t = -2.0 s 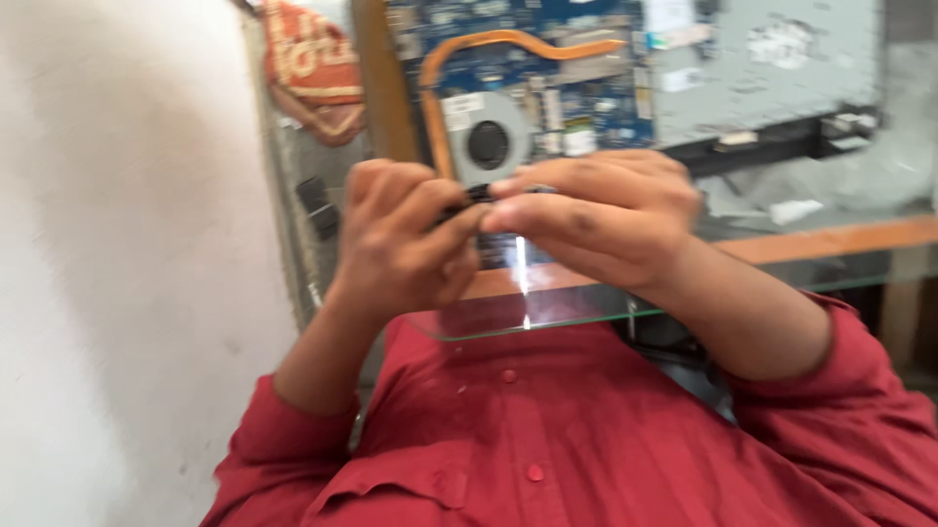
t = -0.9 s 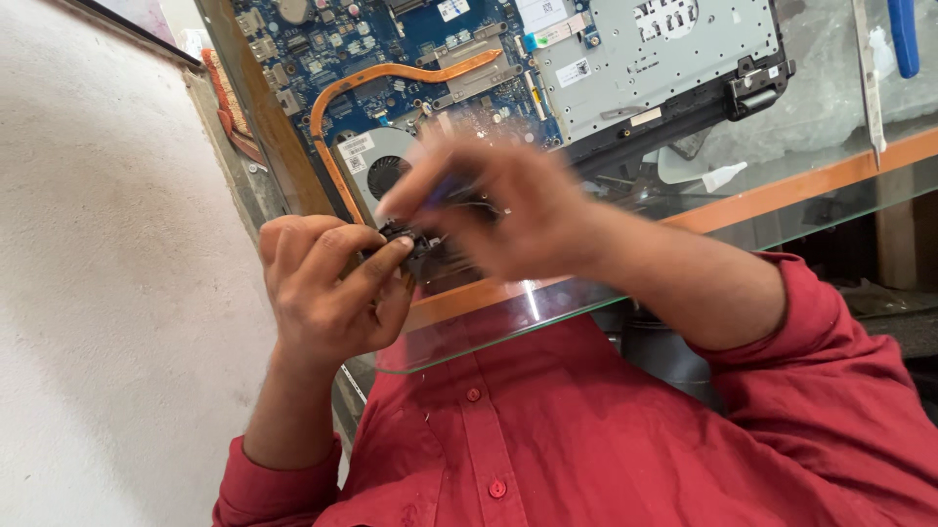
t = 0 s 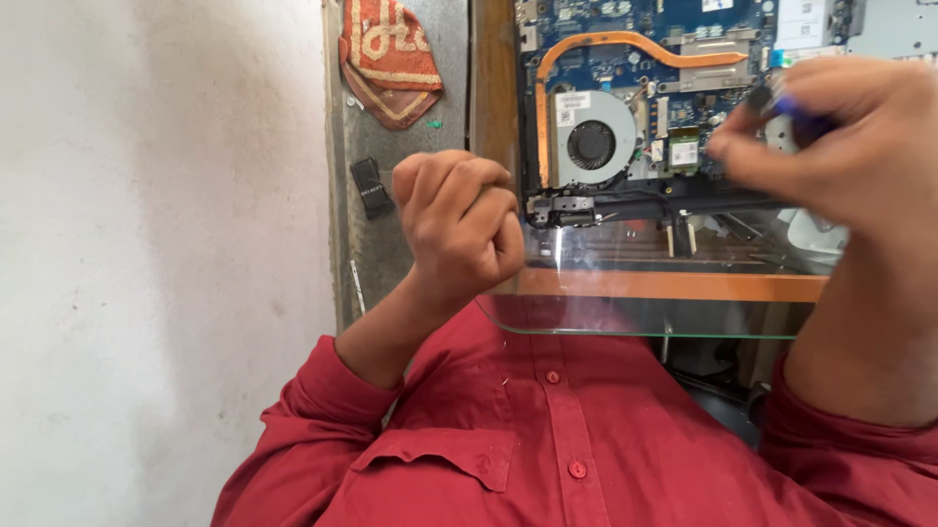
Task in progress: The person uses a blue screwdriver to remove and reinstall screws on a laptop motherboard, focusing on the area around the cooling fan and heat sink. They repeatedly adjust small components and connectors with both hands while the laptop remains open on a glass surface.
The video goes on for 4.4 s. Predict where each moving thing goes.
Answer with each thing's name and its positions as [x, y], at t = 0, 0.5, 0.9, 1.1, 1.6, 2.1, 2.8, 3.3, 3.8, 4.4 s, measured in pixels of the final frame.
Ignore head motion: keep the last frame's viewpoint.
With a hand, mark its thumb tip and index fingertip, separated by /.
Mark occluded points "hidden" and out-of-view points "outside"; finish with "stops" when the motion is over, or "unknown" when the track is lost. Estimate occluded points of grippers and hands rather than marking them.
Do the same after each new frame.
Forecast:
blue screwdriver: [799, 113] [578, 238] [559, 246] [571, 232] [566, 231] [740, 132] [605, 217] [582, 243] [574, 220] [551, 249]
left hand: [504, 202]/[512, 199] [494, 201]/[494, 206] [490, 201]/[490, 204] [489, 199]/[491, 202] [487, 196]/[490, 201] [528, 235]/[521, 226] [539, 230]/[527, 221] [538, 230]/[528, 221] [542, 245]/[531, 228] [552, 252]/[534, 232]
right hand: [723, 144]/[743, 134] [563, 231]/[550, 218] [539, 232]/[541, 220] [562, 232]/[548, 213] [551, 235]/[541, 215] [724, 148]/[783, 77] [597, 220]/[628, 194] [551, 245]/[571, 241] [562, 231]/[570, 209] [558, 269]/[571, 240]

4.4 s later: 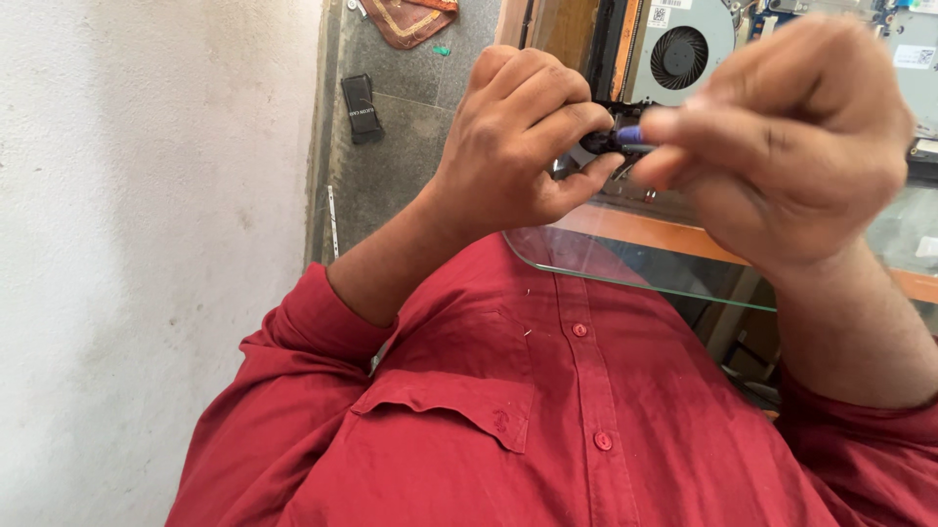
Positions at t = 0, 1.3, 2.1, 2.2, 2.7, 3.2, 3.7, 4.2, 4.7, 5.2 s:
blue screwdriver: [639, 135] [634, 141] [634, 136] [636, 135] [624, 133] [655, 135] [769, 166] [878, 195] [911, 30] [935, 32]
black display cable with flat connector: [708, 166] [708, 166] [708, 166] [708, 166] [708, 166] [708, 166] [708, 166] [881, 150] outside outside
left hand: [608, 161]/[601, 127] [607, 173]/[601, 129] [611, 175]/[604, 127] [612, 172]/[604, 126] [608, 168]/[599, 122] [619, 175]/[601, 84] [639, 159]/[631, 118] [695, 121]/[676, 111] [722, 93]/[708, 79] [687, 87]/[680, 34]
right hand: [636, 164]/[673, 123] [640, 134]/[670, 117] [654, 127]/[676, 126] [668, 117]/[692, 117] [630, 129]/[675, 115] [643, 124]/[677, 129] [851, 139]/[889, 126] [782, 171]/[818, 154] [819, 52]/outside [835, 32]/outside

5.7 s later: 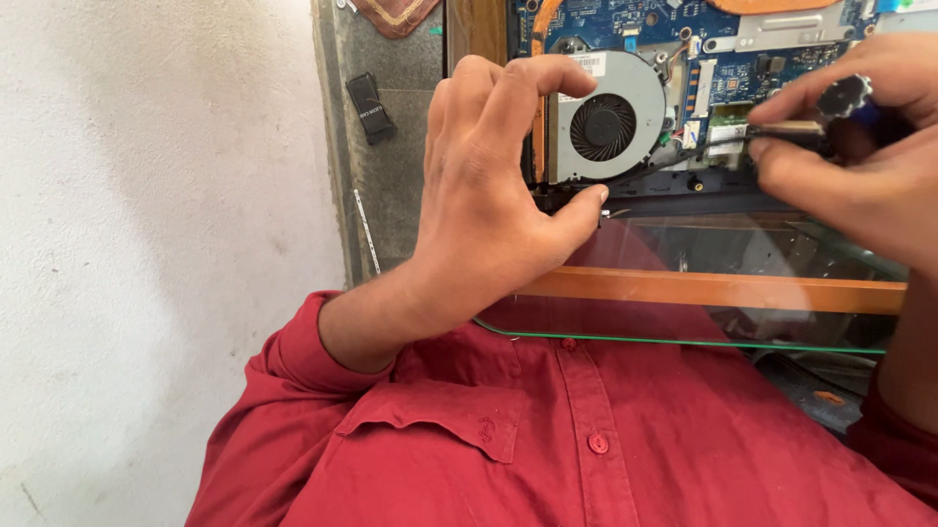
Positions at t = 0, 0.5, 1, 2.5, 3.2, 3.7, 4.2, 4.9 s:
blue screwdriver: [868, 111] [862, 102] [868, 157] [854, 108] [832, 88] [846, 90] [857, 92] [807, 96]
black display cable with flat connector: [769, 133] [771, 93] [783, 158] [773, 86] [749, 49] [753, 71] [749, 95] [709, 77]
left hand: [589, 186]/[566, 100] [617, 168]/[602, 101] [642, 188]/[621, 178] [639, 175]/[636, 164] [630, 173]/[642, 157] [677, 141]/[642, 151] [726, 151]/[700, 108] [713, 94]/[681, 103]
right hand: [758, 136]/[776, 119] [745, 108]/[765, 81] [741, 168]/[776, 156] [741, 109]/[775, 61] [739, 82]/outside [751, 95]/[774, 36] [748, 96]/[778, 69] [736, 90]/[742, 69]

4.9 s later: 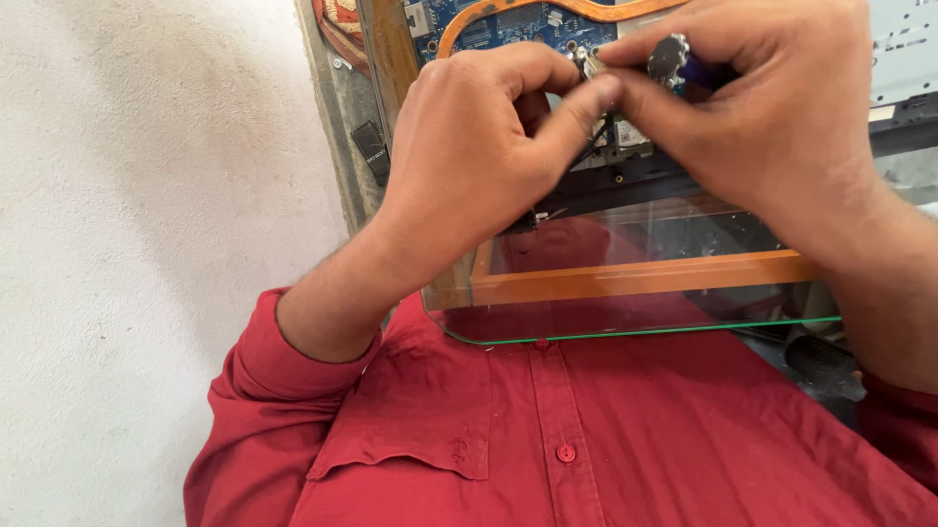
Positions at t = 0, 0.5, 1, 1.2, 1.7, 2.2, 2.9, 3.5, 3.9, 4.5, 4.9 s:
blue screwdriver: [701, 70] [687, 100] [626, 196] [684, 180] [644, 176] [650, 167] [660, 159] [657, 160] [683, 149] [705, 105] [700, 102]
black display cable with flat connector: [594, 70] [590, 78] [600, 85] [579, 81] [596, 95] [599, 74] [605, 68] [610, 70] [609, 65] [611, 50] [613, 49]
left hand: [595, 86]/[577, 99] [580, 59]/[565, 72] [584, 78]/[574, 97] [561, 61]/[543, 75] [576, 89]/[552, 80] [594, 44]/[569, 55] [596, 41]/[573, 37] [598, 36]/[575, 32] [606, 40]/[583, 32] [589, 41]/[579, 43] [598, 37]/[589, 41]
right hand: [632, 77]/[630, 56] [613, 106]/[622, 69] [617, 134]/[612, 125] [612, 139]/[638, 127] [607, 143]/[624, 136] [606, 123]/[630, 121] [609, 119]/[637, 123] [611, 122]/[635, 123] [617, 118]/[641, 111] [648, 84]/[645, 51] [644, 79]/[635, 44]

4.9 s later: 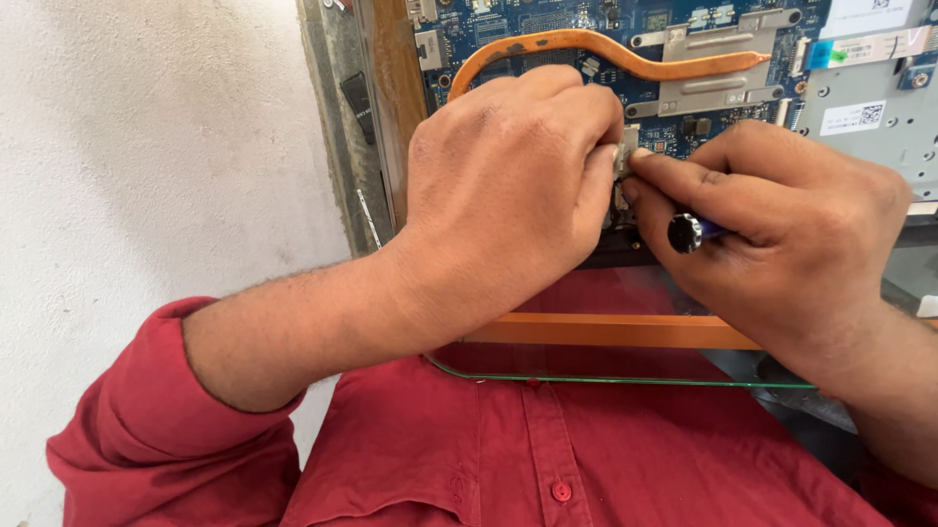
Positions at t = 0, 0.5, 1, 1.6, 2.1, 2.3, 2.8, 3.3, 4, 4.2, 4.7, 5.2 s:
blue screwdriver: [703, 230] [898, 235] [803, 207] [751, 227] [755, 206] [752, 207] [736, 216] [735, 211] [881, 169] [863, 185] [845, 176] [804, 239]
black display cable with flat connector: [623, 158] [613, 161] [605, 169] [602, 176] [602, 174] [599, 172] hidden hidden [611, 159] [618, 154] [638, 147] [630, 149]
left hand: [609, 147]/[600, 147] [600, 151]/[590, 147] [596, 159]/[587, 153] [592, 164]/[586, 156] [583, 170]/[572, 162] [585, 164]/[571, 152] [588, 161]/[577, 131] [599, 161]/[584, 120] [598, 161]/[608, 131] [626, 180]/[618, 133] [625, 161]/[605, 145] [617, 137]/[593, 136]
right hand: [651, 188]/[647, 160] [811, 151]/[789, 112] [687, 216]/[700, 194] [643, 209]/[655, 202] [648, 207]/[656, 184] [653, 208]/[658, 181] [646, 210]/[658, 187] [639, 208]/[655, 187] [801, 171]/[821, 133] [752, 189]/[785, 161] [714, 183]/[742, 152] [662, 214]/[699, 191]

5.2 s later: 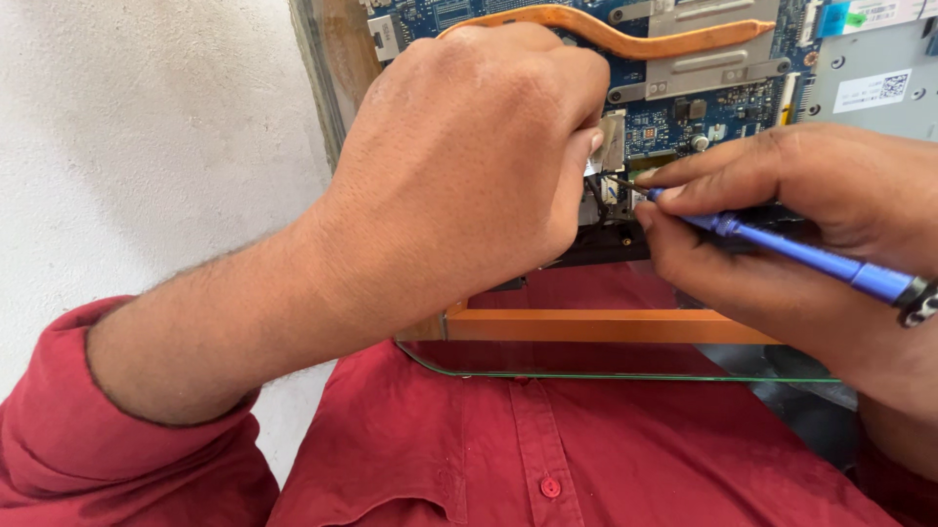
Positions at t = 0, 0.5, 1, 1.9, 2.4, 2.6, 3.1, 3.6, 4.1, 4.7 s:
blue screwdriver: [791, 249] [806, 219] [857, 172] [899, 163] [852, 213] [869, 177] [860, 145] [864, 135] [875, 167] [890, 138]
black display cable with flat connector: [601, 149] [593, 130] hidden hidden hidden hidden hidden hidden [616, 175] [614, 166]
left hand: [586, 136]/[560, 136] [581, 212]/[551, 211] [566, 193]/[537, 180] [544, 202]/[531, 177] [518, 185]/[538, 162] [513, 167]/[524, 160] [523, 147]/[513, 157] [532, 169]/[526, 150] [548, 144]/[546, 134] [556, 130]/[515, 133]
right hand: [639, 218]/[677, 195] [671, 201]/[708, 178] [711, 150]/[760, 134] [720, 134]/[761, 134] [708, 168]/[680, 137] [715, 152]/[664, 126] [716, 132]/[664, 127] [751, 113]/[691, 104] [747, 130]/[711, 133] [752, 117]/[712, 116]

